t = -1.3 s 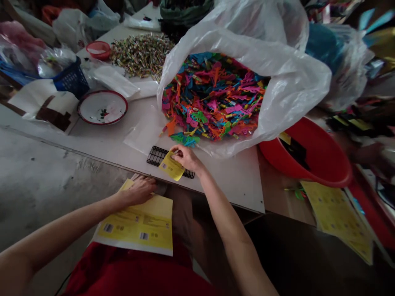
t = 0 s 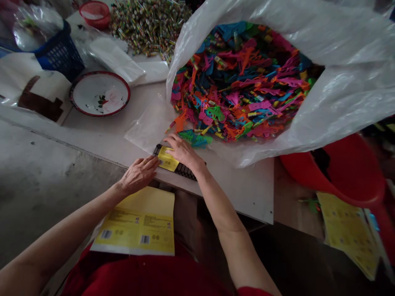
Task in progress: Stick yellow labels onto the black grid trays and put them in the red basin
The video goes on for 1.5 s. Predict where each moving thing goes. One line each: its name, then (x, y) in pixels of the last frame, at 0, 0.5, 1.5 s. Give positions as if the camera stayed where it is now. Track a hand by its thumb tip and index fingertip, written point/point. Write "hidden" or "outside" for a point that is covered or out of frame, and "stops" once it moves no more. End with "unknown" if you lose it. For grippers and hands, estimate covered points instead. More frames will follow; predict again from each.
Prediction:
black grid tray: (177, 164) (181, 162) (197, 200)
yellow label: (168, 159) (171, 156) (187, 198)
left hand: (154, 171)/(161, 163) (153, 174)/(159, 164) (176, 196)/(190, 184)
right hand: (170, 148)/(165, 142) (148, 178)/(160, 156) (184, 211)/(195, 189)

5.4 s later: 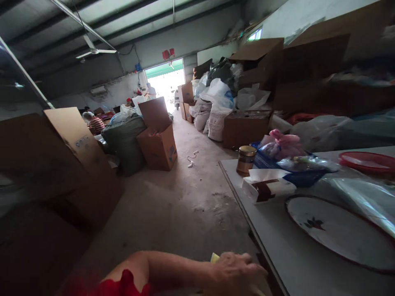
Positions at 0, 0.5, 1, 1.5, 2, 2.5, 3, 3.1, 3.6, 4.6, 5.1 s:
yellow label sheet: (215, 258) outside outside outside outside outside outside outside outside stops

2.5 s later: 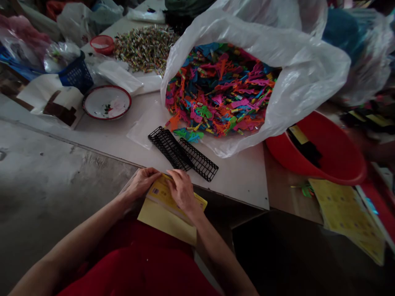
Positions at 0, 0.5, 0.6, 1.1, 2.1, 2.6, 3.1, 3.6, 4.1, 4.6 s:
black grid tray: (170, 150) (170, 150) (170, 150) (170, 150) (173, 154) (173, 155) (172, 155) (176, 152) (196, 161) (200, 160)
yellow label: hidden hidden hidden (201, 173) (166, 142) (166, 145) (164, 146) (169, 140) (199, 142) (203, 139)
left hand: (163, 173)/(161, 178) (165, 177)/(163, 182) (163, 178)/(159, 184) (165, 172)/(168, 164) (161, 158)/(157, 142) (166, 162)/(163, 147) (166, 165)/(164, 150) (163, 162)/(161, 148) (202, 158)/(187, 135) (211, 156)/(204, 143)
right hand: (169, 179)/(166, 172) (167, 184)/(163, 183) (169, 188)/(165, 188) (216, 162)/(218, 161) (161, 128)/(162, 128) (159, 129)/(161, 130) (163, 128)/(161, 125) (168, 122)/(168, 123) (231, 125)/(223, 125) (229, 161)/(219, 158)

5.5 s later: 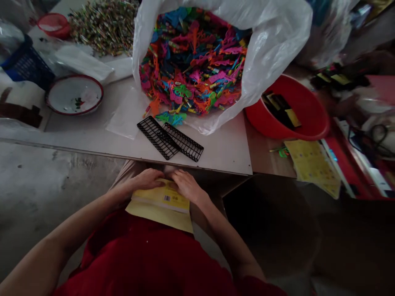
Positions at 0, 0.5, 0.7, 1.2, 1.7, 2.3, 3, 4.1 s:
yellow label sheet: (160, 206) (153, 206) (155, 203) (156, 204) (149, 193) stops
black grid tray: (184, 142) (184, 142) (184, 142) (184, 142) (184, 142) (184, 142) (184, 142) (197, 150)
yellow label: hidden hidden hidden hidden (206, 161) (201, 156) (192, 157) (188, 152)
left hand: (162, 183)/(162, 182) (161, 175)/(158, 179) (160, 173)/(157, 177) (158, 173)/(157, 178) (159, 140)/(167, 136) (177, 153)/(175, 150) (175, 160)/(176, 158) (180, 163)/(183, 151)
right hand: (169, 181)/(166, 178) (166, 182)/(161, 179) (166, 178)/(160, 171) (169, 176)/(167, 176) (222, 152)/(227, 149) (209, 149)/(208, 146) (194, 144)/(190, 143) (187, 140)/(183, 138)

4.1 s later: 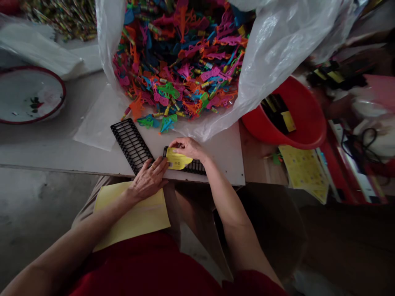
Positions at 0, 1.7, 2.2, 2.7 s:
black grid tray: (186, 162) (185, 173) (352, 96) (286, 107)
yellow label: (178, 160) (181, 172) (334, 79) (293, 98)
left hand: (166, 179)/(169, 164) (189, 185)/(193, 167) unknown
right hand: (173, 150)/(169, 148) (185, 191)/(194, 171) (353, 120)/(382, 108) (299, 175)/(293, 176)

